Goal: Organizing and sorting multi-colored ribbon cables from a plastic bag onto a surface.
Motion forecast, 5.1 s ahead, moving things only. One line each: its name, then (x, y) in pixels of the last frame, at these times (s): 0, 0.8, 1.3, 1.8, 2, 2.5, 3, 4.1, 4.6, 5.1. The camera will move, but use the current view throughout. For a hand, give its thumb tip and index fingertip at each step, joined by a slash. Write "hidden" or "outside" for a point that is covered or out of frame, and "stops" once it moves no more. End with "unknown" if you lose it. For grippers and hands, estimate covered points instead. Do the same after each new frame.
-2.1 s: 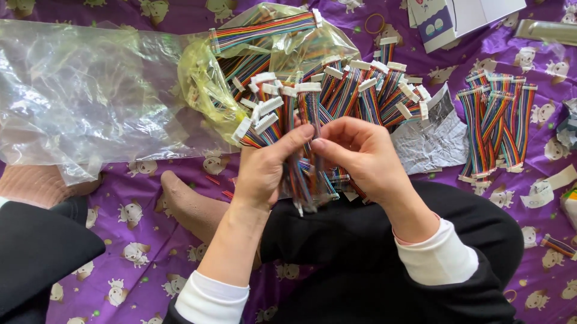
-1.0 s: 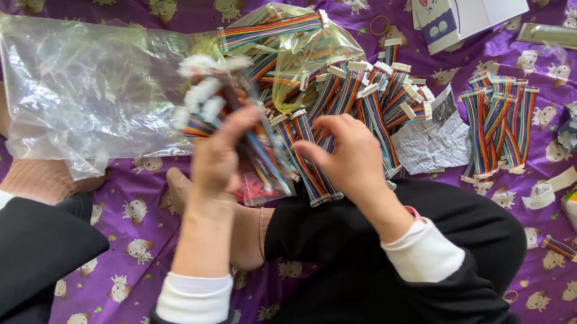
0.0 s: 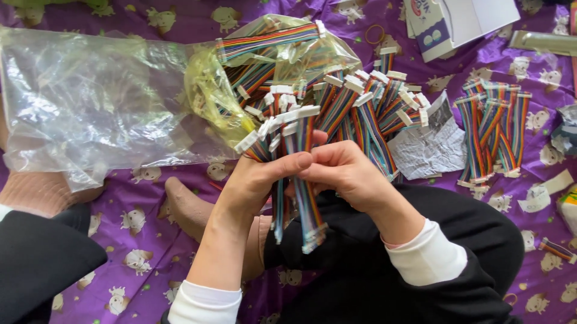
bundle of rainbow ribbon cables: (281, 157) (282, 158) (282, 153) (301, 147) (296, 139) (293, 139) (290, 142) (321, 153) (256, 139) (263, 145)
left hand: (314, 155)/(310, 138) (307, 145)/(310, 124) (304, 138)/(300, 119) (329, 147)/(320, 128) (326, 138)/(308, 111) (327, 138)/(308, 112) (324, 148)/(307, 125) (359, 176)/(348, 144) (289, 146)/(272, 124) (291, 142)/(276, 125)
right hand: (298, 171)/(298, 174) (406, 94)/(419, 71) (358, 85)/(368, 70) (340, 112)/(339, 105) (341, 119)/(350, 83) (346, 102)/(351, 85) (337, 100)/(345, 97) (379, 98)/(355, 87) (316, 102)/(328, 77) (319, 98)/(327, 81)

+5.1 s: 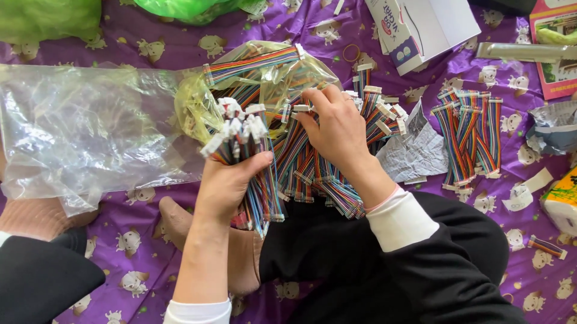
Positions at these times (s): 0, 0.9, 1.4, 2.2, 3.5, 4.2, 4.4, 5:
bundle of rainbow ribbon cables: (247, 162) (245, 154) (226, 157) (291, 167) (206, 152) (242, 161) (258, 162) (258, 160)
small bunch of rainbow ribbon cables: hidden hidden hidden hidden (307, 141) (301, 151) (328, 148) (328, 154)
left hand: (274, 157)/(259, 143) (269, 153)/(254, 127) (258, 152)/(245, 121) (321, 177)/(312, 142) (241, 145)/(227, 115) (263, 145)/(259, 127) (284, 146)/(271, 139) (295, 144)/(282, 124)
right hand: (299, 116)/(306, 99) (335, 87)/(326, 72) (311, 116)/(319, 106) (326, 149)/(330, 140) (312, 141)/(302, 130) (305, 153)/(295, 126) (325, 133)/(305, 125) (328, 132)/(302, 131)

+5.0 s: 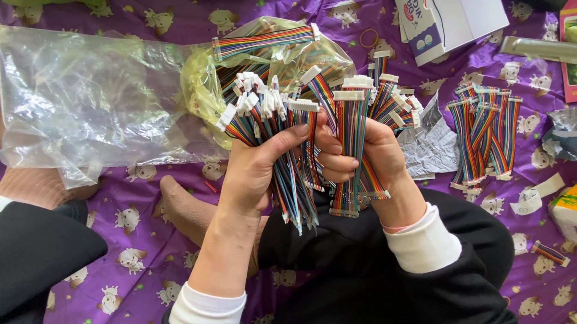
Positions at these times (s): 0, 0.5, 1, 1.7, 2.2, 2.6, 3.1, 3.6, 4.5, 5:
bundle of rainbow ribbon cables: (275, 144) (280, 146) (291, 141) (229, 129) (227, 135) (253, 141) (275, 149) (176, 136) (180, 143) (162, 146)
small bunch of rainbow ribbon cables: (347, 144) (351, 146) (334, 146) hidden hidden hidden hidden hidden hidden hidden
left hand: (317, 130)/(303, 107) (316, 136)/(300, 108) (334, 135)/(303, 112) (246, 110)/(235, 98) (249, 115)/(239, 112) (273, 132)/(260, 101) (296, 137)/(288, 109) (174, 112)/(178, 84) (187, 129)/(196, 86) (141, 136)/(162, 83)
right hand: (349, 120)/(322, 117) (351, 122)/(341, 141) (326, 133)/(317, 122) (355, 98)/(362, 102) (345, 127)/(351, 125) (374, 102)/(306, 105) (297, 146)/(297, 131) (302, 167)/(317, 141) (303, 163)/(307, 153) (286, 203)/(280, 198)

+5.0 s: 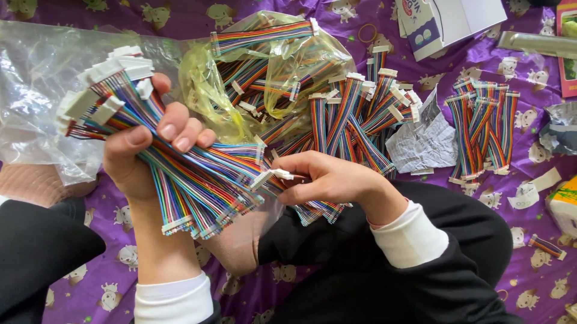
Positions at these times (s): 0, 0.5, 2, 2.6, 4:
bundle of rainbow ribbon cables: (162, 142) (182, 140) (144, 128) (238, 141) (243, 137)
left hand: (141, 132)/(162, 78) (212, 137)/(210, 95) (153, 115)/(144, 97) (253, 136)/(246, 105) (252, 127)/(253, 97)
right hand: (287, 200)/(281, 195) (307, 135)/(287, 135) (277, 200)/(277, 172) (310, 150)/(294, 109) (489, 159)/(462, 129)

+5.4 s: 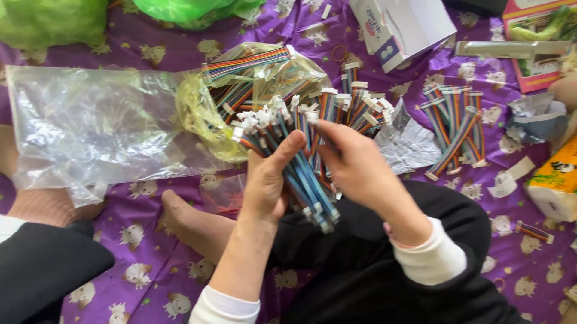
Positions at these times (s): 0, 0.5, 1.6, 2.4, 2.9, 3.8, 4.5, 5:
bundle of rainbow ribbon cables: (288, 157) (273, 158) (281, 142) (256, 154) (264, 158) (302, 173) (298, 170) (293, 173)
left hand: (301, 137)/(295, 135) (272, 145)/(283, 138) (305, 129)/(293, 126) (258, 136)/(258, 120) (270, 141)/(274, 130) (306, 153)/(308, 141) (315, 152)/(310, 136) (302, 159)/(301, 134)
right hand: (321, 154)/(311, 127) (311, 203)/(292, 159) (303, 149)/(288, 114) (457, 124)/(465, 119) (472, 106)/(465, 96) (331, 177)/(319, 180) (331, 176)/(313, 148) (454, 118)/(471, 111)

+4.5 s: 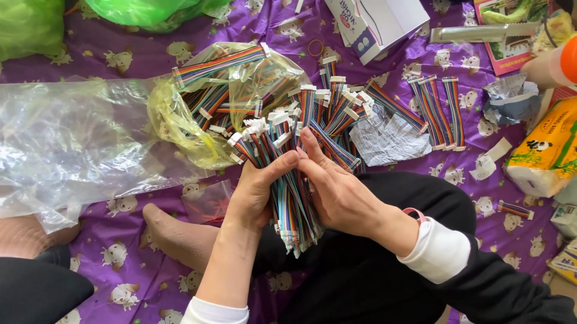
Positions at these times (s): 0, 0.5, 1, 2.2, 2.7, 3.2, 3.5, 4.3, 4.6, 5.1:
bundle of rainbow ribbon cables: (281, 176) (277, 178) (279, 177) (271, 172) (275, 174) (271, 175) (273, 175) (269, 163) (264, 161) (258, 158)
small bunch of rainbow ribbon cables: (433, 112) (433, 112) (394, 114) hidden hidden hidden hidden hidden hidden hidden
rainbow ribbon cable: (395, 106) (395, 106) (395, 106) (395, 106) (395, 106) (388, 91) (408, 85) hidden hidden hidden
rainbow ribbon cable: (454, 113) (454, 113) (454, 113) (463, 110) (453, 68) (401, 97) (422, 66) hidden hidden hidden
left hand: (297, 155)/(291, 139) (285, 164)/(283, 137) (287, 162)/(289, 137) (272, 159)/(275, 136) (276, 160)/(278, 132) (277, 164)/(275, 143) (273, 158)/(277, 139) (285, 154)/(264, 110) (274, 151)/(267, 115) (282, 146)/(270, 127)
right hand: (315, 179)/(294, 151) (437, 109)/(452, 100) (398, 117)/(385, 101) (455, 93)/(467, 76) (446, 89)/(449, 77) (396, 108)/(392, 91) (410, 81)/(402, 74) (304, 178)/(313, 108) (288, 171)/(307, 95) (260, 181)/(258, 107)

